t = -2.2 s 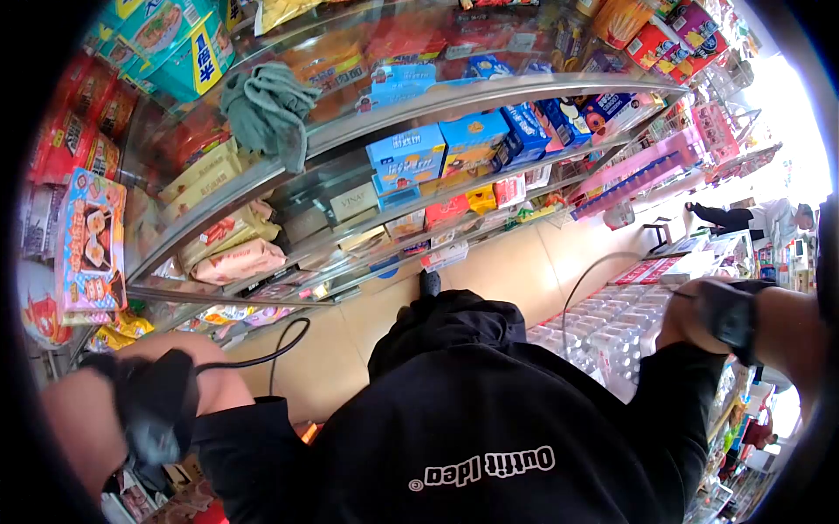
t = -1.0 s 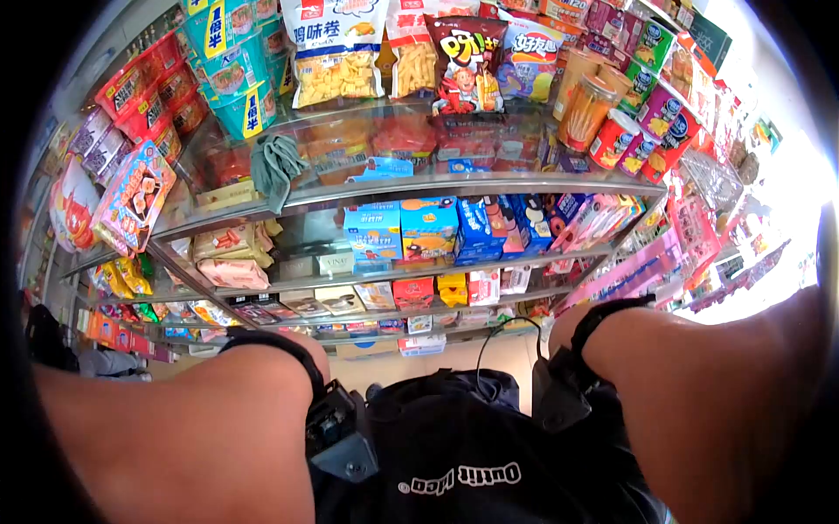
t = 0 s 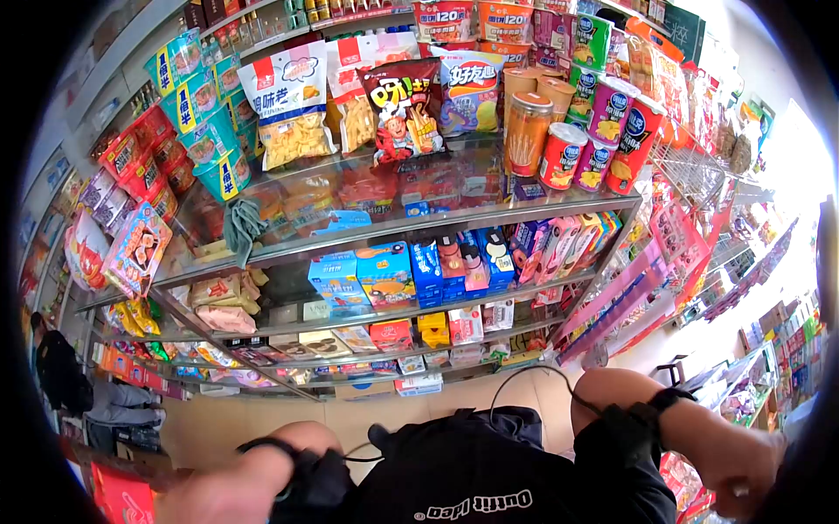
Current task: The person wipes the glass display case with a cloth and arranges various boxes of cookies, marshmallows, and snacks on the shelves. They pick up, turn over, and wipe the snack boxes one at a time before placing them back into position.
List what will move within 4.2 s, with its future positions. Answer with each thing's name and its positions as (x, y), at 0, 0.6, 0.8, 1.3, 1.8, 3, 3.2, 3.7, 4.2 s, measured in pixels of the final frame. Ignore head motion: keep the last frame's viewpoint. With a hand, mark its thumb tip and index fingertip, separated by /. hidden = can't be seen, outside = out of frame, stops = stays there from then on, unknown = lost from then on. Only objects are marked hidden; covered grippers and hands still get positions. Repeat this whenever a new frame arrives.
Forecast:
light blue biscuit box: (338, 283) (338, 283) (338, 283) (338, 283) (338, 283) (326, 270) (303, 298) (221, 347) (152, 365)

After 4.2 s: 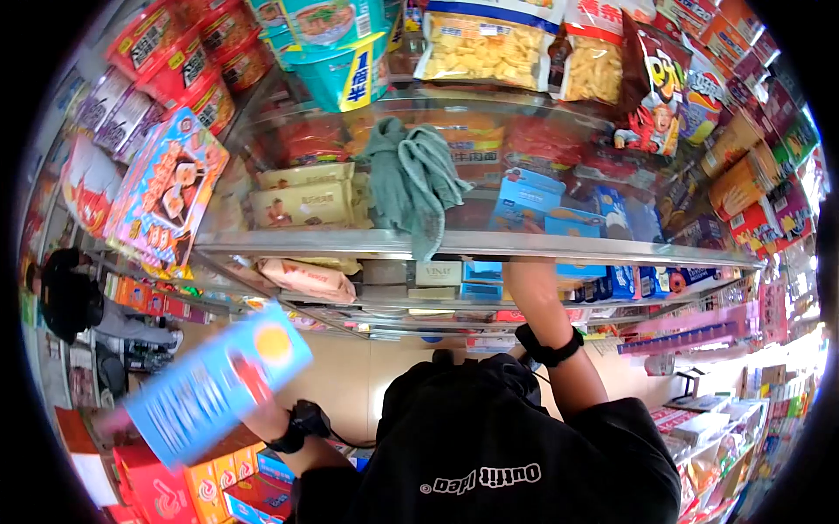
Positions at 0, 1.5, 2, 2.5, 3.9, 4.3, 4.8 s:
light blue biscuit box: (214, 386) (211, 120) hidden hidden hidden hidden hidden
light blue biscuit box: (522, 220) (209, 227) (232, 151) (231, 154) hidden hidden hidden
light blue biscuit box: (532, 187) (532, 187) (532, 187) (532, 187) (238, 194) (254, 152) (245, 152)
blue and yellow biscuit box: (575, 238) (575, 238) (575, 238) (575, 238) (575, 238) (575, 238) (569, 268)
left hand: (206, 368)/(195, 339) (244, 293)/(182, 273) (229, 201)/(191, 188) (470, 341)/(459, 345) (239, 237)/(176, 234) (266, 172)/(180, 181) (261, 174)/(183, 177)
right hand: (507, 245)/(500, 233) (568, 519)/outside (606, 502)/(614, 512) (512, 267)/(514, 227) (540, 351)/(533, 338) (570, 310)/(569, 295) (569, 295)/(572, 260)

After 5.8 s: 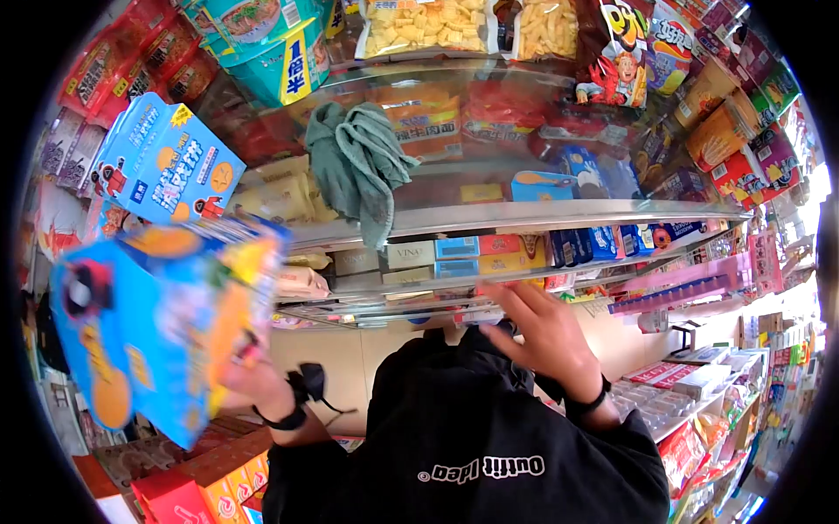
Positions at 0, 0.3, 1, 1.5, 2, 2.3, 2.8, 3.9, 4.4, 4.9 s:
blue and yellow biscuit box: (170, 321) (173, 183) (192, 175) (192, 175) hidden hidden hidden hidden hidden hidden
blue and yellow biscuit box: (543, 187) (543, 187) (444, 333) (172, 227) (226, 163) (215, 165) stops
blue Oreo box: (586, 181) (586, 181) (586, 181) (586, 181) (586, 181) (586, 181) (585, 186) (594, 118) (547, 132) (547, 132)
blue Oreo box: hidden hidden hidden hidden hidden hidden hidden hidden (608, 169) (589, 204)
left hand: (220, 350)/(196, 305) (194, 218)/(141, 231) (426, 349)/(417, 304) (234, 235)/(186, 234) (254, 217)/(173, 246) (431, 321)/(438, 331) (551, 286)/(571, 272) (527, 295)/(554, 278) (546, 307)/(565, 289) (600, 263)/(578, 217)
right hand: (491, 327)/(486, 282) (524, 241)/(531, 201) (498, 311)/(487, 308) (530, 319)/(528, 307) (560, 300)/(557, 284) (598, 257)/(623, 233) (594, 237)/(610, 202) (637, 175)/(642, 134) (672, 231)/(659, 233) (628, 255)/(630, 238)

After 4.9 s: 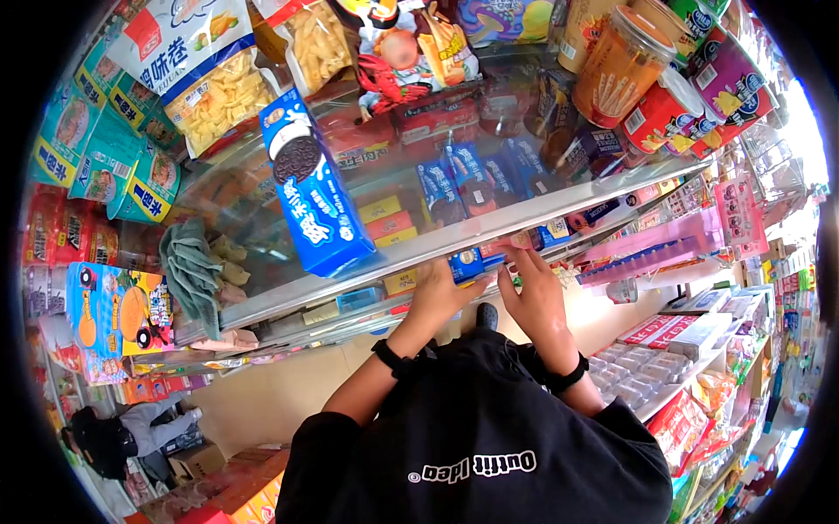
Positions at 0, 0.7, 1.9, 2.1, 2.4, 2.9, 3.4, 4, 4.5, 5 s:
blue Oreo box: (450, 216) (396, 290) (352, 192) (308, 133) (280, 153) stops
blue Oreo box: hidden (448, 221) hidden hidden hidden hidden (447, 217) (438, 214) (421, 355) (127, 250)
left hand: (484, 277)/(446, 230) (385, 310)/(355, 274) (239, 299)/(199, 257) (272, 287)/(250, 260) (280, 289)/(258, 261) (322, 381)/(320, 353) (462, 273)/(443, 242) (454, 270)/(428, 237) (397, 376)/(372, 323) (154, 481)/(116, 432)
right hand: (506, 268)/(505, 247) (510, 269)/(505, 243) (393, 318)/(398, 294) (301, 220)/(280, 185) (267, 215)/(248, 183) (439, 363)/(454, 340) (486, 256)/(494, 230) (499, 247)/(498, 222) (473, 344)/(445, 289) (572, 386)/(497, 330)

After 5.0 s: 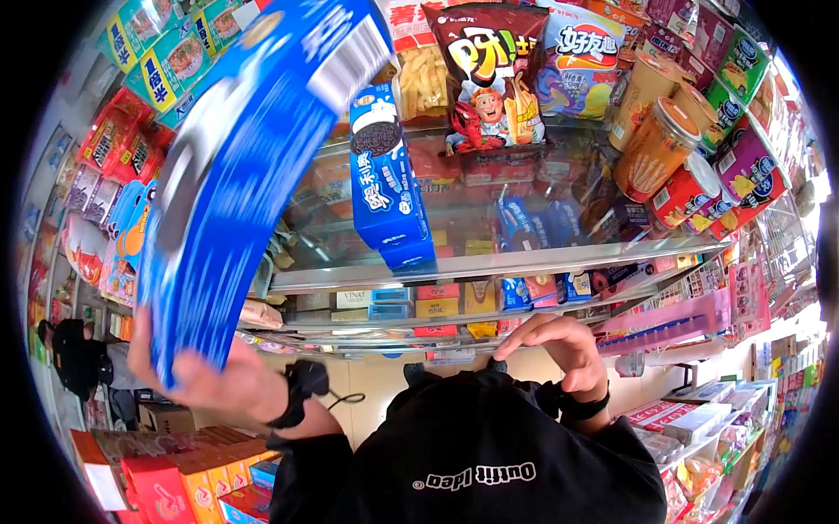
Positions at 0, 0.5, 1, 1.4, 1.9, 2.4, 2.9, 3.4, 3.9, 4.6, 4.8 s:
blue Oreo box: (409, 216) (409, 216) (409, 216) (409, 232) (410, 232) (402, 211) (394, 189) stops
blue Oreo box: (381, 160) (381, 160) (381, 160) (388, 165) (396, 165) (379, 167) (310, 155) (331, 170) (302, 180) stops
blue Oreo box: (249, 177) (295, 151) (328, 194) (349, 203) (346, 198) (345, 185) stops
blue and reddish-brown Oreo box: (524, 238) (524, 238) (524, 238) (524, 238) (524, 238) (524, 238) (524, 238) (524, 238) (509, 310) (397, 385) (273, 302)
left hand: (170, 379)/(145, 325) (300, 207)/(265, 202) (339, 234)/(314, 233) (384, 277)/(329, 224) (389, 272)/(347, 207) (395, 244)/(315, 172) (315, 205)/(301, 180) (337, 223)/(315, 195) (405, 371)/(404, 351) (342, 409)/(339, 358) (234, 389)/(214, 342)
right hand: (577, 388)/(525, 333) (607, 380)/(573, 360) (613, 371)/(584, 361) (556, 380)/(532, 367) (419, 266)/(431, 215) (429, 282)/(438, 235) (509, 305)/(503, 285) (538, 300)/(542, 283) (524, 313)/(534, 276) (526, 302)/(530, 287) (511, 290)/(524, 266)

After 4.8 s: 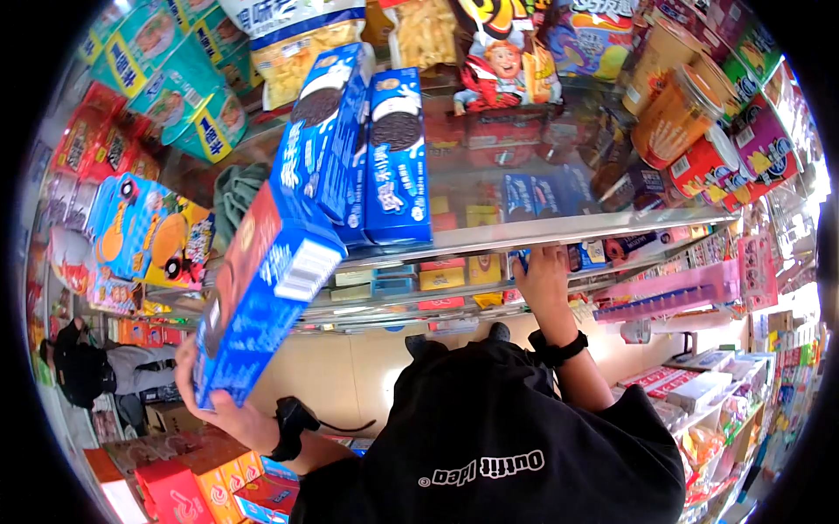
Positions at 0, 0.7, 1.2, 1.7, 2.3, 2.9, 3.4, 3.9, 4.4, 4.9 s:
blue Oreo box: (396, 155) (396, 155) (396, 155) (396, 155) (396, 155) (396, 155) (396, 155) (402, 230) (412, 231) (400, 199)
blue Oreo box: (323, 128) (323, 128) (323, 128) (323, 128) (323, 128) (269, 153) (315, 137) (313, 145) (316, 143) (316, 124)
blue Oreo box: (354, 196) (354, 196) (354, 196) (354, 196) (354, 196) (354, 196) (354, 196) (351, 238) (344, 240) (335, 226)
blue and reddish-brown Oreo box: (262, 295) (509, 227) (569, 180) stops
blue Oreo box: (524, 212) (548, 255) (625, 346) (491, 297) (376, 127) (384, 128) (384, 128) (380, 130) (385, 129) (382, 116)
left hand: (231, 403)/(203, 349) (483, 318)/(488, 295) (570, 369)/(590, 294) (395, 404)/(309, 331) (399, 189)/(339, 153) (264, 194)/(227, 186) (278, 213)/(264, 171) (310, 219)/(283, 158) (346, 236)/(284, 165) (342, 211)/(267, 146)
right hand: (518, 257)/(531, 231) (525, 272)/(539, 239) (667, 355)/(663, 303) (670, 314)/(671, 202) (671, 283)/(650, 246) (666, 278)/(632, 261) (522, 364)/(515, 298) (370, 222)/(356, 178) (374, 238)/(361, 183) (385, 222)/(360, 166)

